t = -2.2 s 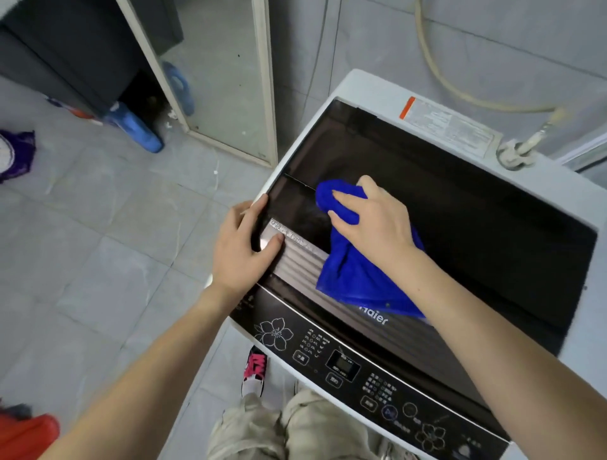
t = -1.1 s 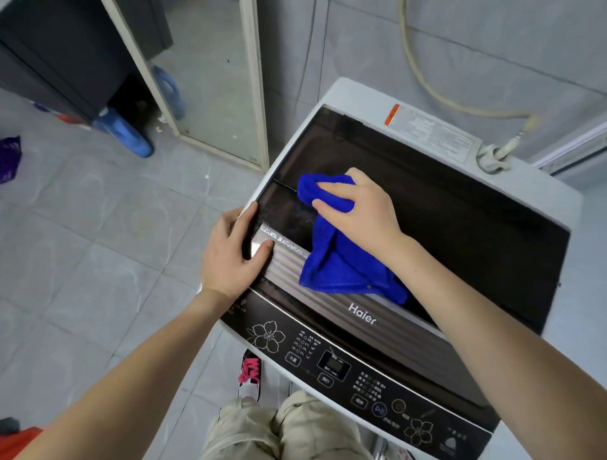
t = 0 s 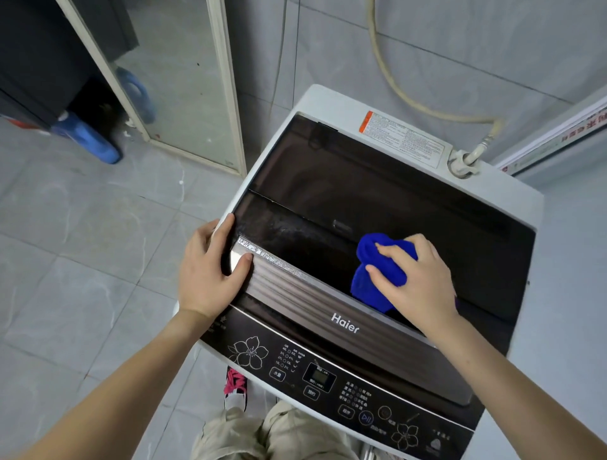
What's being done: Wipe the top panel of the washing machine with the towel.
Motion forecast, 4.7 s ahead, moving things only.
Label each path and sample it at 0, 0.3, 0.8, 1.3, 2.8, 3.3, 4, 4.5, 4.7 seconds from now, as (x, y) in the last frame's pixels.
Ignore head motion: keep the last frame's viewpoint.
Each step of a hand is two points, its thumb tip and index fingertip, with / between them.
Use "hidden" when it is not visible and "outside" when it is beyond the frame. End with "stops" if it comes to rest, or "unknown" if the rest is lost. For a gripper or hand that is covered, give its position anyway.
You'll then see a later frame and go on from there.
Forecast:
blue towel: (385, 271) (333, 244) (368, 195) (355, 208) (309, 220) (311, 224) (409, 238) (373, 251) (265, 228)
left hand: (246, 253)/(229, 215) (246, 253)/(229, 215) (246, 252)/(229, 215) (246, 252)/(229, 215) (244, 254)/(228, 215) (244, 254)/(228, 216) (244, 256)/(228, 218) (237, 252)/(228, 218) (227, 254)/(225, 221)
right hand: (373, 266)/(380, 250) (323, 236)/(332, 220) (364, 196)/(376, 175) (340, 230)/(339, 178) (293, 218)/(301, 200) (294, 225)/(302, 206) (396, 227)/(406, 219) (361, 247)/(372, 237) (253, 229)/(260, 210)

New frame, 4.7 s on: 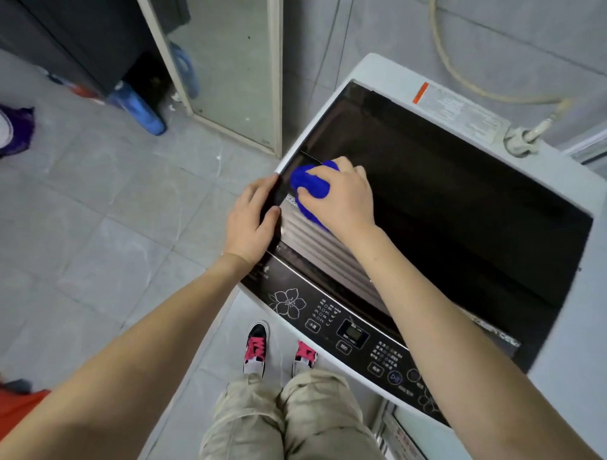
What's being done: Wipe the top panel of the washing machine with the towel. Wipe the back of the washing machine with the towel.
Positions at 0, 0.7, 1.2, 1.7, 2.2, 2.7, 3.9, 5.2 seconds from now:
blue towel: (313, 188) (295, 216) (298, 205) (301, 169) (347, 80) (316, 125) (223, 232) (266, 181)
left hand: (274, 209)/(274, 179) (242, 246)/(242, 221) (246, 242)/(255, 209) (268, 189)/(284, 151) (295, 107)/(309, 91) (317, 91)/(349, 79) (298, 149)/(311, 135) (305, 144)/(334, 103)
right hand: (302, 186)/(309, 170) (285, 225)/(289, 208) (286, 200)/(301, 189) (291, 160)/(310, 156) (340, 74)/(351, 75) (304, 122)/(324, 115) (232, 219)/(232, 235) (276, 174)/(277, 172)

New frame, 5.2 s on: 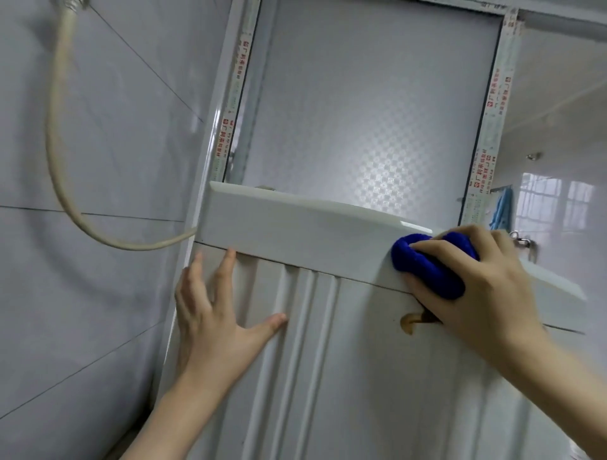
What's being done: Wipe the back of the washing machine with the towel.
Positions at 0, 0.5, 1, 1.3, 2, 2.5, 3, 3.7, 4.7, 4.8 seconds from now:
blue towel: (436, 264) (385, 256) (325, 241) (236, 202) (242, 231) (213, 288) (213, 314) (244, 299) (231, 339) (239, 291)
left hand: (284, 315)/(232, 249) (240, 318)/(184, 259) (230, 318)/(192, 264) (231, 318)/(192, 267) (219, 338)/(183, 289) (219, 355)/(189, 306) (216, 357)/(186, 307) (215, 356)/(180, 307) (208, 412)/(167, 362) (208, 411)/(167, 363)
right hand: (410, 269)/(418, 247) (361, 259)/(370, 240) (307, 253)/(312, 233) (225, 213)/(234, 200) (228, 237)/(239, 226) (198, 298)/(203, 286) (197, 330)/(202, 315) (229, 305)/(236, 283) (213, 337)/(224, 326) (224, 285)/(237, 279)

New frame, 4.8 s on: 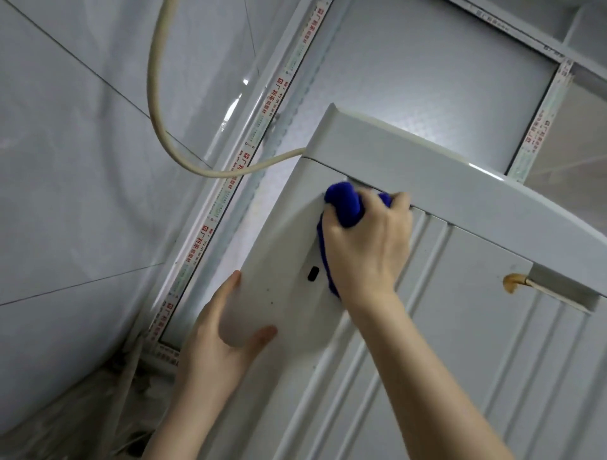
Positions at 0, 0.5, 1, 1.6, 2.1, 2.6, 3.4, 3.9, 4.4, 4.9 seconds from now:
blue towel: (347, 214) (393, 229) (387, 261) (408, 305) (427, 297) (471, 299) (521, 343) (484, 452) outside outside
left hand: (274, 332)/(241, 274) (275, 330)/(239, 270) (275, 329)/(242, 274) (275, 323)/(245, 273) (339, 341)/(326, 297) (354, 348)/(342, 300) (358, 347)/(341, 303) (401, 377)/(394, 321) (427, 402)/(421, 343) (438, 403)/(430, 348)
right hand: (336, 203)/(345, 203) (380, 207)/(390, 211) (374, 234)/(383, 251) (386, 283)/(404, 275) (390, 305)/(432, 276) (444, 286)/(470, 267) (490, 323)/(520, 305) (449, 440)/(478, 414) outside outside

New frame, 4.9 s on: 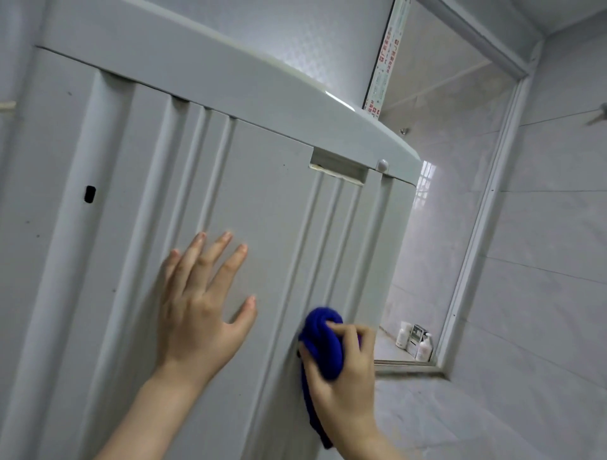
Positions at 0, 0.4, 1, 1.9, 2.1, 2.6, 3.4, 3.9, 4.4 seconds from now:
blue towel: (323, 348) (384, 212) (366, 207) (237, 429) (283, 250) (250, 343) (244, 345) (257, 256) (216, 340)
left hand: (247, 290)/(238, 245) (247, 289)/(239, 250) (225, 312)/(220, 274) (176, 308)/(182, 275) (175, 308)/(180, 276) (176, 311)/(179, 276) (178, 313)/(180, 276) (176, 311)/(176, 271) (157, 304)/(141, 260)
right hand: (301, 342)/(323, 323) (367, 197)/(389, 197) (349, 199)/(367, 185) (227, 429)/(223, 419) (267, 250)/(280, 229) (234, 348)/(244, 324) (229, 346)/(240, 324) (237, 250)/(259, 232) (191, 335)/(218, 318)

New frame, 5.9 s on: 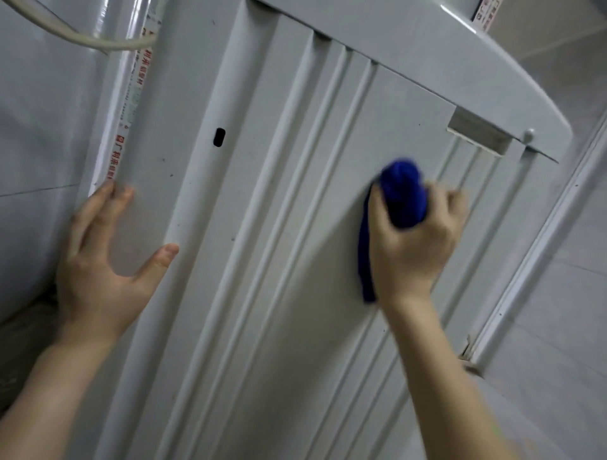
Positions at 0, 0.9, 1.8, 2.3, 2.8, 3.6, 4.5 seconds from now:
blue towel: (396, 207) (304, 402) (339, 371) (329, 378) (337, 372) (350, 377) (196, 167)
left hand: (166, 238)/(124, 188) (166, 241)/(124, 191) (154, 236)/(109, 192) (138, 230)/(104, 207) (168, 241)/(150, 196) (259, 257)/(238, 210) (122, 247)/(106, 207)
right hand: (380, 192)/(404, 197) (279, 390)/(303, 375) (353, 319)/(379, 329) (353, 358)/(373, 344) (305, 346)/(373, 341) (339, 347)/(370, 332) (162, 144)/(190, 120)

